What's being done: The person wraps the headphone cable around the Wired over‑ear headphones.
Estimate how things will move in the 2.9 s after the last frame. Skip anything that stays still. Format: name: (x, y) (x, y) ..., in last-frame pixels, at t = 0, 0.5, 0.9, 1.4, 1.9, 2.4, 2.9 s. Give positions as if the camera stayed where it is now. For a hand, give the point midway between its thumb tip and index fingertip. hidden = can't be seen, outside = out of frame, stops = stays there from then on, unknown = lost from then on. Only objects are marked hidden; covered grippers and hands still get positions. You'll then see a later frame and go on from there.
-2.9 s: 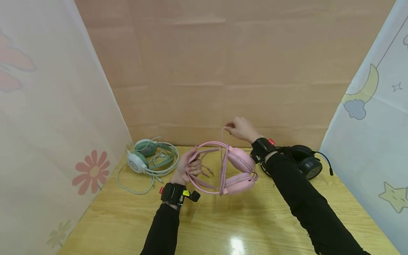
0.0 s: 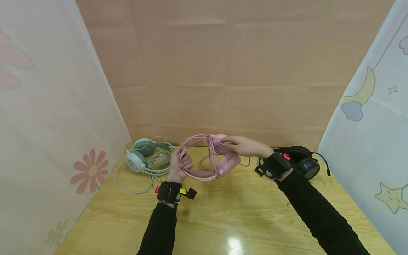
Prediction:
right hand: (224, 145) (222, 155) (218, 163) (219, 168) (219, 175) (218, 179) (219, 180)

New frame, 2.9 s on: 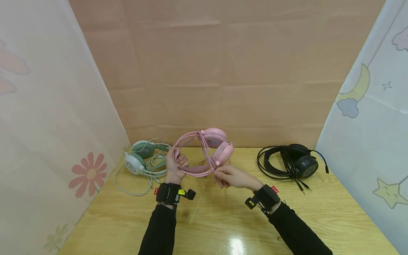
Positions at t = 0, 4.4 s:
pink wired headphones: (206, 152) (215, 161)

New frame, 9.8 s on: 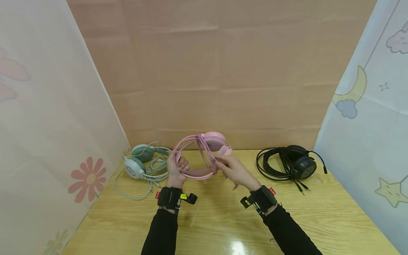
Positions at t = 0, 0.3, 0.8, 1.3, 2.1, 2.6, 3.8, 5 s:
pink wired headphones: hidden (203, 153) (203, 152) (203, 152) (210, 155) (213, 158) (220, 163) (222, 162)

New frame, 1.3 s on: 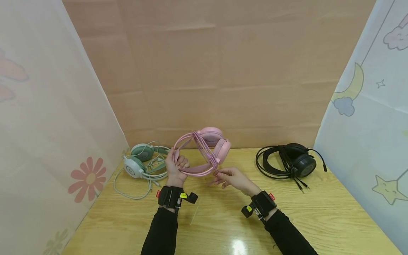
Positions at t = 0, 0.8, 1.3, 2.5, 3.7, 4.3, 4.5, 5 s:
pink wired headphones: (203, 151) (210, 153) (213, 157) (220, 162) (222, 160) stops
left hand: (175, 155) (180, 156) (185, 159) (203, 159) (201, 160) (204, 159) (204, 159) (201, 157)
right hand: (219, 177) (219, 175) (226, 172) (241, 159) (241, 155) (247, 158) (247, 159) (253, 161)

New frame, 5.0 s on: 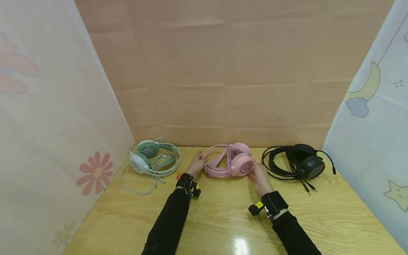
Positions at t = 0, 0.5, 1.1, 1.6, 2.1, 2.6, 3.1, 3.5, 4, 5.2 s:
white and mint-green wired headphones: (154, 157) (154, 157) (154, 157) (155, 159) (156, 159) (158, 161) (172, 156) (185, 154) (189, 155) (225, 159)
left hand: (206, 155) (195, 161) (173, 166) (168, 177) (172, 178) (179, 172) (192, 172) (205, 175) (211, 176) (209, 165)
right hand: (258, 160) (259, 164) (261, 164) (260, 163) (256, 161) (245, 162) (220, 169) (210, 159) (212, 156) (254, 156)

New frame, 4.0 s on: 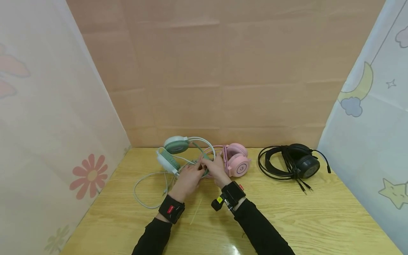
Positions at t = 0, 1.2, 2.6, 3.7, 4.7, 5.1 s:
white and mint-green wired headphones: (185, 156) (221, 160) (232, 160) (231, 163) (239, 156) (239, 156)
left hand: (207, 177) (205, 166) (213, 167) (212, 171) (207, 169) (213, 170)
right hand: (208, 157) (250, 157) (266, 156) (263, 154) (269, 150) (268, 150)

